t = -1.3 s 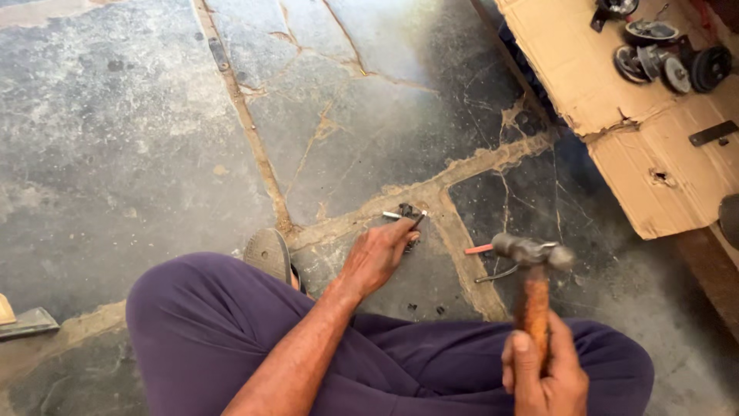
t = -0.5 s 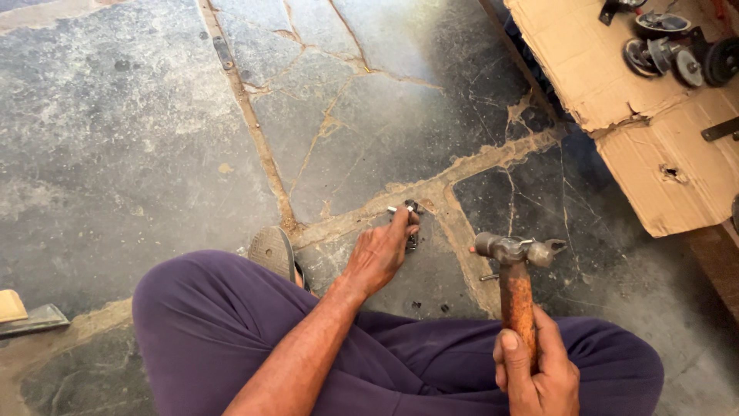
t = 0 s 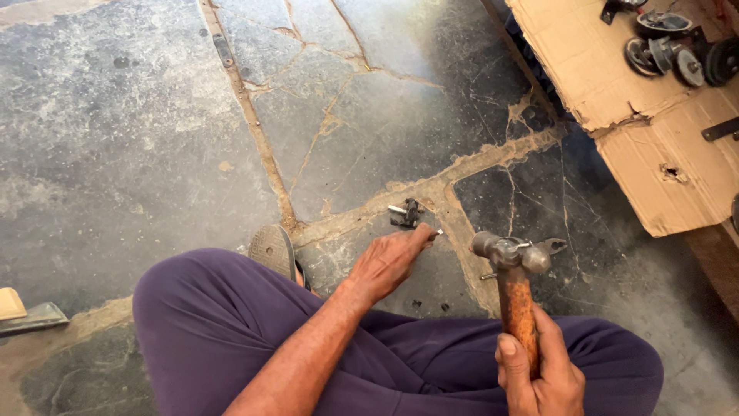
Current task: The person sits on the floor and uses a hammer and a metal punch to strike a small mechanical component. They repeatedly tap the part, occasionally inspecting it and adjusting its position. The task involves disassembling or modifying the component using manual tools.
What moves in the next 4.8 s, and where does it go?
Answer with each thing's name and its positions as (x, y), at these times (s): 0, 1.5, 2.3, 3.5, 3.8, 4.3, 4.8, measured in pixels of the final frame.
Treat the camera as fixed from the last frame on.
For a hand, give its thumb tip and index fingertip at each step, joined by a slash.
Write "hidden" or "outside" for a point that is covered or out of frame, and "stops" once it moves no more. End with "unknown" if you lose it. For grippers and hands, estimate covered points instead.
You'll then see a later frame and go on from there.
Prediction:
ball-peen hammer with wooden handle: (516, 296) (489, 294) (513, 299) (595, 340) (487, 290) (522, 289) (503, 300)
right hand: (504, 337)/(524, 302) (493, 326)/(512, 289) (502, 336)/(522, 303) (547, 369)/(571, 330) (481, 319)/(503, 284) (508, 323)/(529, 289) (490, 332)/(518, 292)

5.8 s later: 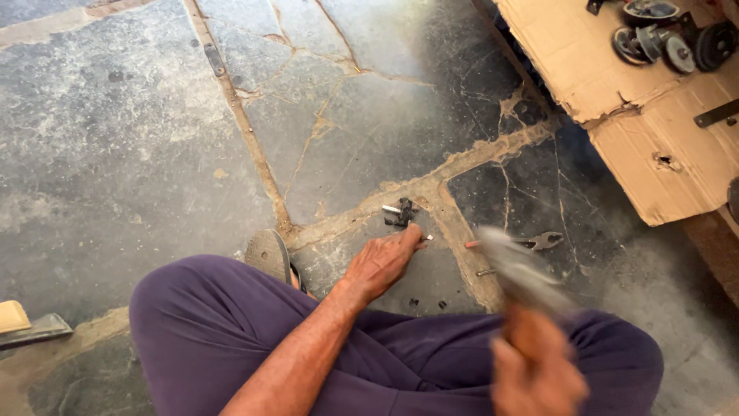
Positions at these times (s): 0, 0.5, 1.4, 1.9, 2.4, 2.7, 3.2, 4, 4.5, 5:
ball-peen hammer with wooden handle: (525, 310) (507, 286) (458, 284) (524, 310) (514, 275) (495, 282) (501, 288) (454, 274) (449, 270) (496, 262)
thin metal punch: (425, 239) (408, 222) (415, 234) (419, 241) (400, 215) (406, 224) (407, 228) (413, 237) (404, 225) (395, 213)
left hand: (416, 246)/(411, 242) (413, 234)/(405, 228) (409, 243)/(404, 240) (411, 247)/(407, 243) (408, 229)/(401, 223) (412, 235)/(403, 226) (411, 238)/(400, 233) (405, 241)/(402, 236) (404, 239)/(403, 235) (401, 224)/(393, 220)
right hand: (505, 323)/(535, 290) (500, 323)/(523, 287) (457, 317)/(476, 275) (501, 341)/(533, 303) (498, 308)/(523, 271) (485, 313)/(509, 276) (487, 322)/(512, 280) (455, 309)/(473, 266) (457, 307)/(474, 265) (487, 292)/(501, 261)

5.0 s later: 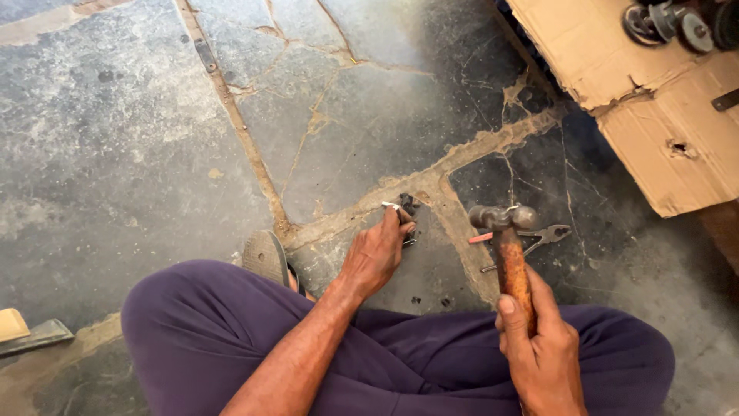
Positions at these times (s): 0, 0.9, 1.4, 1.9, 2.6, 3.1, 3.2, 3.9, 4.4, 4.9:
ball-peen hammer with wooden handle: (512, 266) (487, 291) (481, 275) (510, 275) (455, 280) (651, 321) (623, 324) (509, 266) (486, 285) (452, 280)
thin metal punch: (403, 215) (415, 236) (412, 233) (395, 217) (404, 226) (410, 232) (411, 231) (392, 216) (410, 232) (405, 228)
left hand: (410, 226)/(401, 222) (411, 243)/(405, 238) (411, 241)/(405, 235) (403, 229)/(392, 224) (397, 241)/(403, 232) (408, 239)/(401, 235) (409, 240)/(401, 236) (404, 225)/(395, 222) (409, 238)/(400, 235) (400, 245)/(410, 221)
right hand: (502, 299)/(517, 264) (496, 332)/(519, 285) (475, 308)/(491, 266) (505, 287)/(498, 268) (459, 315)/(475, 264) (530, 337)/(556, 290) (495, 321)/(518, 274) (505, 297)/(509, 262) (480, 318)/(505, 268) (456, 318)/(472, 265)

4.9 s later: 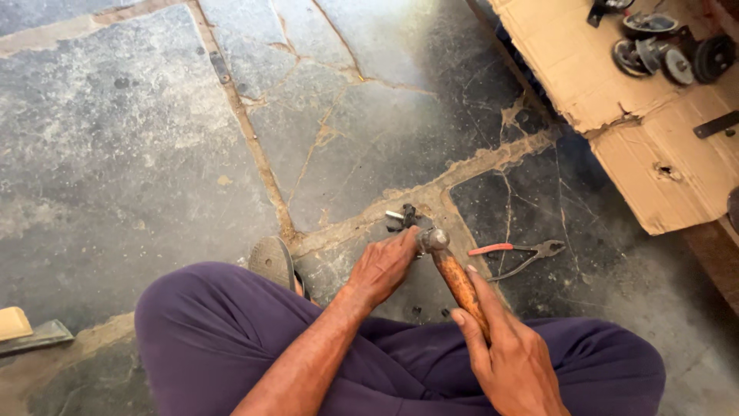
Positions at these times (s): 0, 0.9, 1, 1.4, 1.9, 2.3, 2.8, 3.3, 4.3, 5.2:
ball-peen hammer with wooden handle: (457, 282) (517, 268) (521, 274) (487, 254) (481, 252) (482, 249) (500, 253) stops
thin metal punch: (415, 232) (405, 224) (399, 222) (374, 197) (419, 212) (426, 221) (426, 221) (426, 221) (426, 221) (385, 289)
small square metal housing component: (413, 252) (413, 252) (413, 252) (413, 252) (413, 252) (421, 260) (443, 254) (458, 258) (389, 217) (386, 226)
left hand: (406, 250)/(416, 227) (414, 236)/(404, 231) (412, 232)/(401, 227) (372, 225)/(362, 222) (382, 236)/(361, 227) (408, 289)/(415, 235) (424, 276)/(432, 232) (439, 286)/(445, 236) (341, 193)/(390, 199) (349, 186)/(398, 207)
right hand: (461, 319)/(477, 268) (511, 296)/(525, 258) (514, 277)/(514, 251) (481, 251)/(494, 224) (469, 257)/(480, 227) (473, 256)/(487, 227) (463, 272)/(469, 253) (454, 272)/(459, 261) (407, 301)/(387, 269) (416, 295)/(413, 281)

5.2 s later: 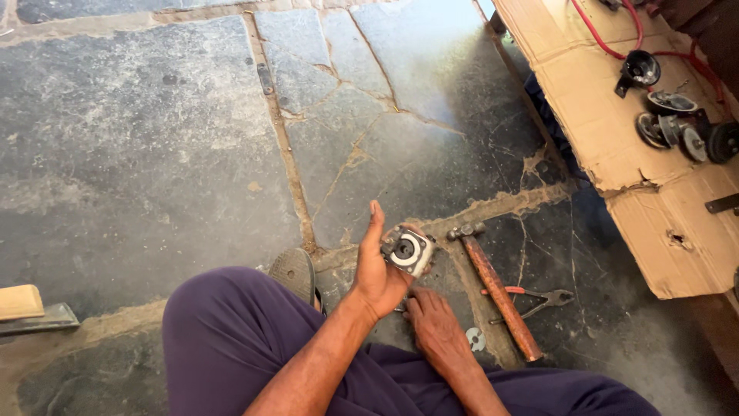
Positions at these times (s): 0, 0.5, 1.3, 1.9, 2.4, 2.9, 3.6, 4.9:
thin metal punch: (401, 310) (464, 276) (441, 293) (447, 287) (442, 281) (459, 275) (495, 289) (553, 309)
small square metal housing component: (409, 251) (397, 246) (388, 253) (397, 247) (412, 257) (422, 266) (426, 279) hidden
left hand: (370, 205)/(413, 232) (361, 205)/(393, 227) (336, 211)/(393, 234) (373, 211)/(399, 230) (399, 226)/(426, 236) (420, 237)/(436, 249) (399, 236)/(442, 264) unknown
right hand: (410, 316)/(409, 302) (466, 304)/(468, 285) (436, 322)/(433, 311) (434, 318)/(439, 297) (427, 312)/(429, 284) (436, 306)/(438, 279) (473, 309)/(477, 296) (553, 298)/(533, 288)

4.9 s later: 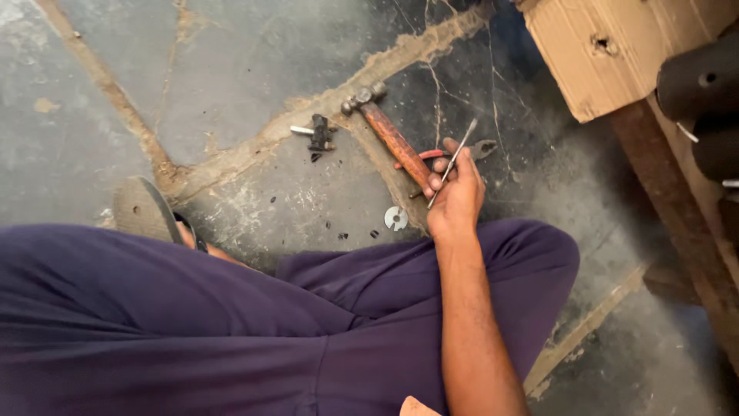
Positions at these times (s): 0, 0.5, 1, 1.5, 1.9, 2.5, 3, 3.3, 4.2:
thin metal punch: (451, 163) (451, 162) (448, 162) (375, 170) (348, 177) (347, 171) (359, 168) (354, 179) (288, 134)
small square metal housing component: hidden hidden hidden (286, 186) (298, 172) (307, 165) (310, 179) stops
right hand: (468, 151)/(447, 145) (465, 148)/(444, 142) (460, 148)/(441, 142) (369, 184)/(365, 195) (346, 184)/(347, 181) (352, 188)/(358, 166) (369, 170)/(378, 153) (360, 174)/(375, 151) (343, 176)/(359, 147)

